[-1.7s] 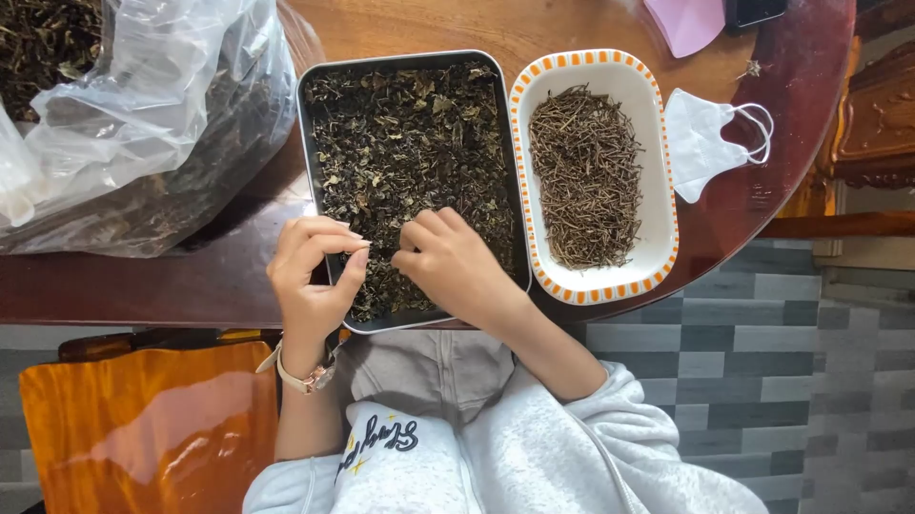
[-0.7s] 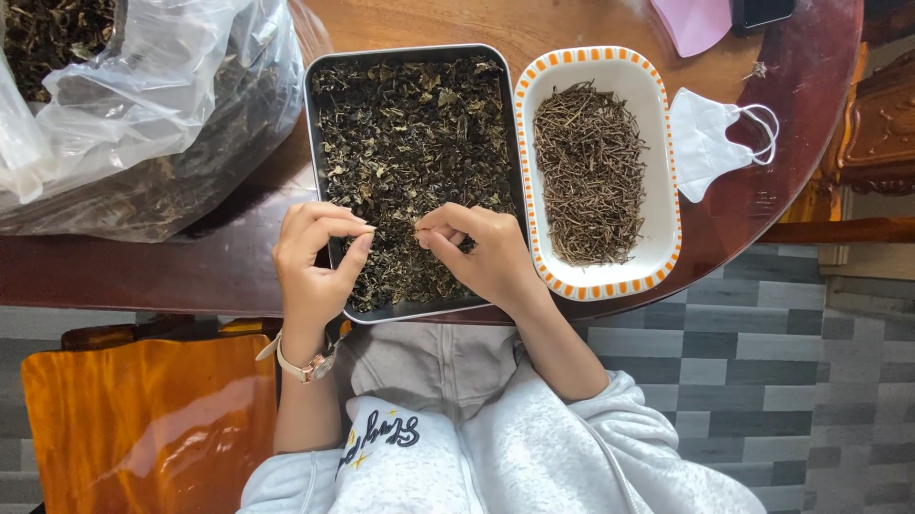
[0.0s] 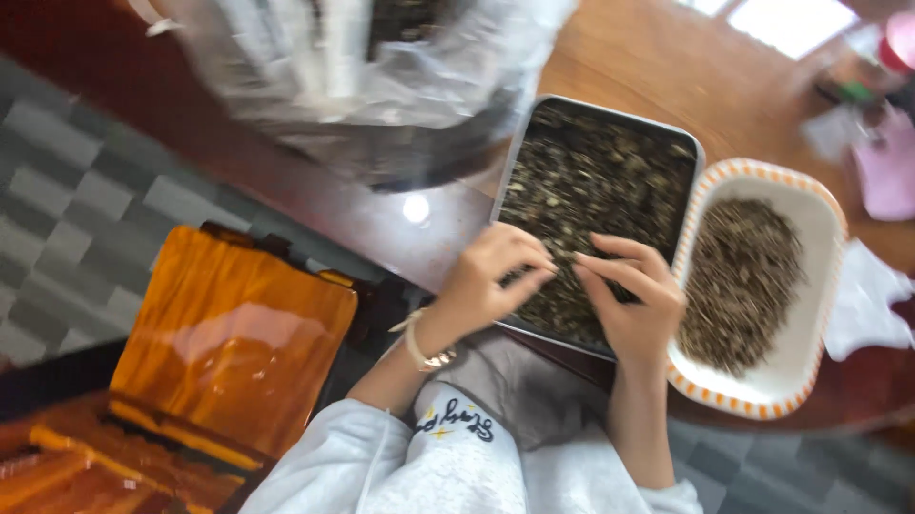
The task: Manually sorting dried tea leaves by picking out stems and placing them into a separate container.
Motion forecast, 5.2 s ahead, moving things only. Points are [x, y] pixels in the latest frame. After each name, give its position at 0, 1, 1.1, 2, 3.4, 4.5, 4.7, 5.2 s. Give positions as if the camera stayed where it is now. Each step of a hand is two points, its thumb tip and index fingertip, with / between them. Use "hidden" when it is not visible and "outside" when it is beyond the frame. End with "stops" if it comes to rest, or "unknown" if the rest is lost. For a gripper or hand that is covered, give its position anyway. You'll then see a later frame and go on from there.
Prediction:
dried tea sprig: [565, 258] [588, 282] [594, 274] [575, 279] hidden hidden hidden hidden
left hand: [551, 272]/[548, 271] [574, 289]/[575, 284] [573, 288]/[571, 284] [571, 283]/[572, 282] [569, 244]/[559, 254] [572, 306]/[578, 302] [571, 308]/[576, 302] [575, 298]/[578, 295]
right hand: [581, 260]/[582, 256] [610, 260]/[612, 264] [616, 256]/[618, 259] [576, 282]/[574, 286] [696, 327]/[690, 318] [583, 309]/[584, 305] [587, 304]/[587, 302] [636, 312]/[641, 314]

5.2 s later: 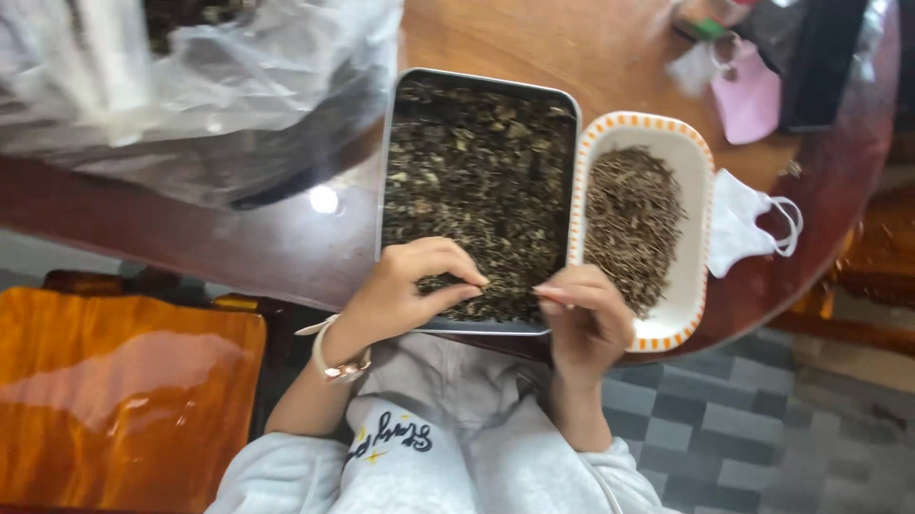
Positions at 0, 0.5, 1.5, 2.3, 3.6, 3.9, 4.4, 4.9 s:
right hand: [539, 295]/[545, 294] [491, 287]/[490, 287] [532, 296]/[526, 296] [484, 289]/[484, 288] [647, 259]/[657, 252] [533, 268]/[530, 263] [505, 257]/[505, 257] [519, 262]/[509, 254]

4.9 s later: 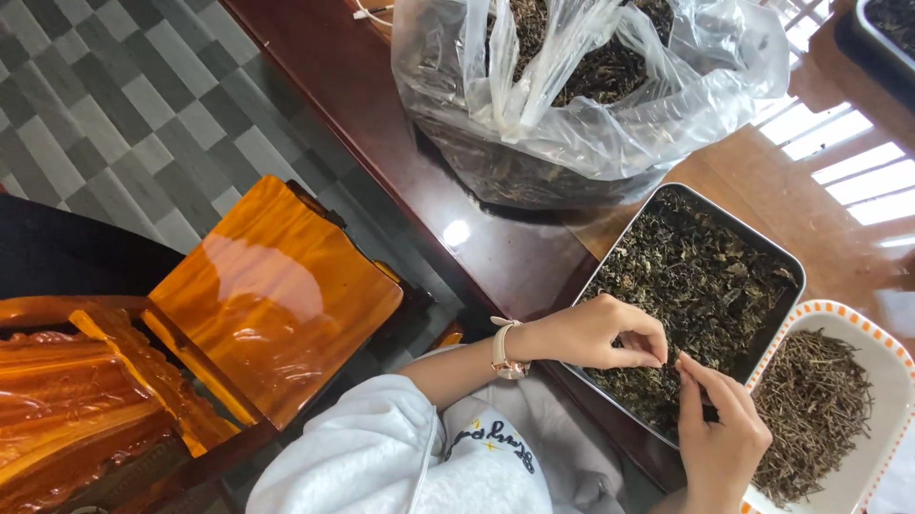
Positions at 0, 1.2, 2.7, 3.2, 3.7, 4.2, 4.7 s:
thin brown tea stem: hidden hidden hidden hidden [664, 334] [690, 396] [701, 387]
left hand: [654, 366]/[665, 361] [662, 360]/[685, 347] [662, 286]/[666, 284] [626, 309]/[634, 309] [658, 328]/[659, 327] [684, 392]/[688, 388] [696, 382]/[700, 379]
right hand: [687, 370]/[682, 358] [705, 370]/[703, 365] [713, 389]/[716, 385] [701, 385]/[702, 385] [709, 382]/[710, 382] [687, 394]/[691, 394] [700, 388]/[703, 388]

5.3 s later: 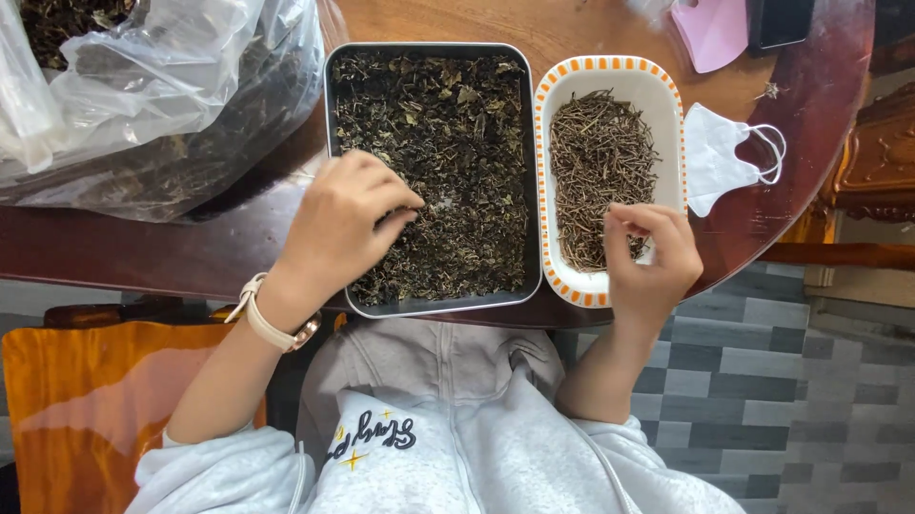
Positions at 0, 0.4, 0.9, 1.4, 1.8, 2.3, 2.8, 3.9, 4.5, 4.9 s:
dried tea sprig: hidden hidden hidden hidden [472, 238] [466, 259] [460, 264] [459, 257] [469, 257] [475, 267]
left hand: [411, 215]/[415, 208] [410, 223]/[412, 217] [425, 221]/[420, 219] [471, 237]/[466, 225] [460, 243]/[452, 239] [450, 272]/[450, 263] [454, 271]/[454, 263] [452, 265]/[454, 259] [456, 278]/[461, 270] [464, 286]/[468, 275]
right hand: [610, 207]/[613, 210] [561, 234]/[569, 213] [485, 236]/[480, 236] [475, 239]/[483, 239] [482, 243]/[481, 243] [480, 253]/[481, 253] [471, 259]/[475, 258] [463, 256]/[457, 248] [473, 250]/[478, 248] [470, 261]/[474, 266]

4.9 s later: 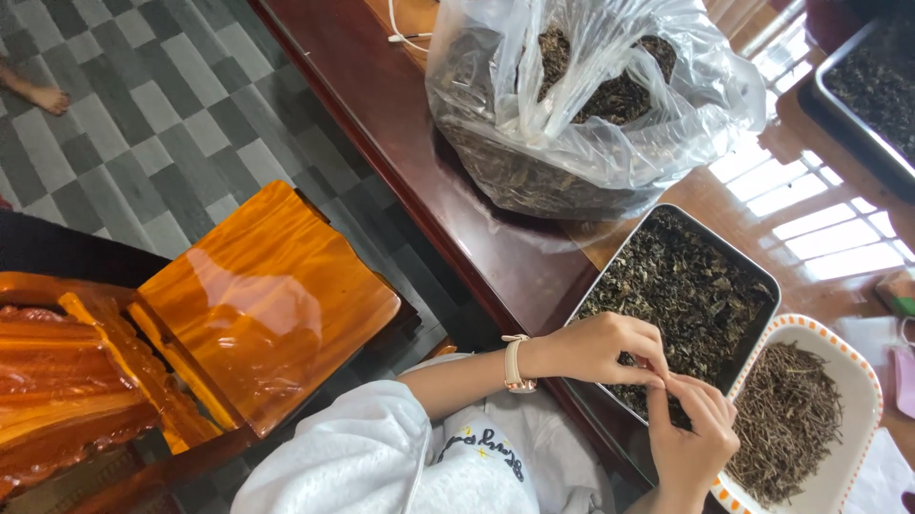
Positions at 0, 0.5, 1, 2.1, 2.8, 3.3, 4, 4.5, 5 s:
small pale tea leaf piece: hidden hidden [648, 324] [645, 313] [668, 341] [676, 361] [633, 311] [635, 316] [635, 318]
left hand: [658, 385]/[664, 380] [663, 376]/[666, 376] [648, 324]/[642, 318] [645, 314]/[637, 311] [666, 343]/[664, 338] [668, 358]/[671, 359] [634, 307]/[623, 307] [637, 312]/[625, 311] [637, 317]/[624, 315]
right hand: [657, 376]/[656, 382] [660, 378]/[659, 384] [732, 389]/[742, 382] [637, 330]/[646, 331] [703, 358]/[697, 347] [679, 362]/[685, 361] [655, 411]/[663, 356] [658, 362]/[650, 342] [665, 348]/[664, 349]

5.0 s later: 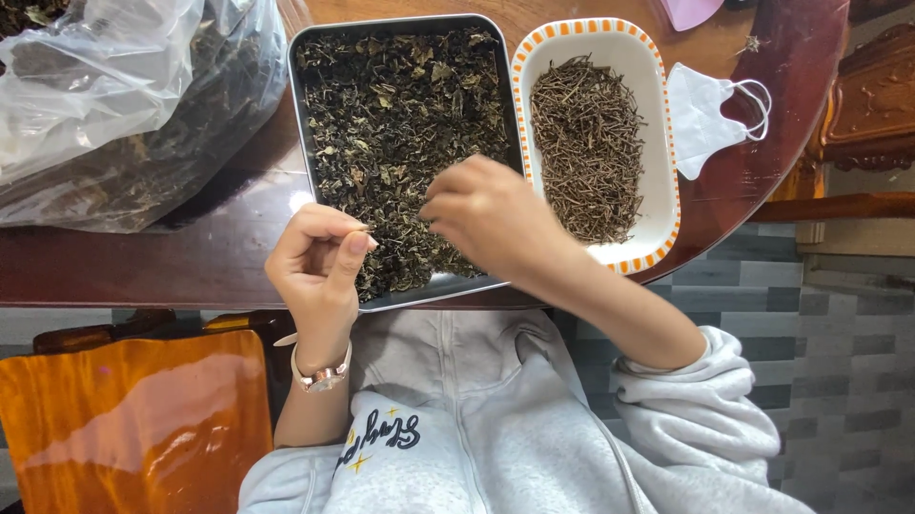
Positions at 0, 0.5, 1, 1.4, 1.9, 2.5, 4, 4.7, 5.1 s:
left hand: [363, 228]/[356, 232] [363, 229]/[358, 233] [365, 232]/[360, 235] [367, 230]/[361, 231] [375, 228]/[367, 222] [421, 247]/[418, 245] [437, 249]/[429, 219] [427, 170]/[423, 135] [424, 192]/[436, 160]
right hand: [428, 217]/[429, 217] [419, 217]/[423, 222] [463, 218]/[463, 222] [446, 239]/[460, 246] [446, 238]/[450, 234] [461, 242]/[457, 233] [514, 205]/[511, 201] unknown

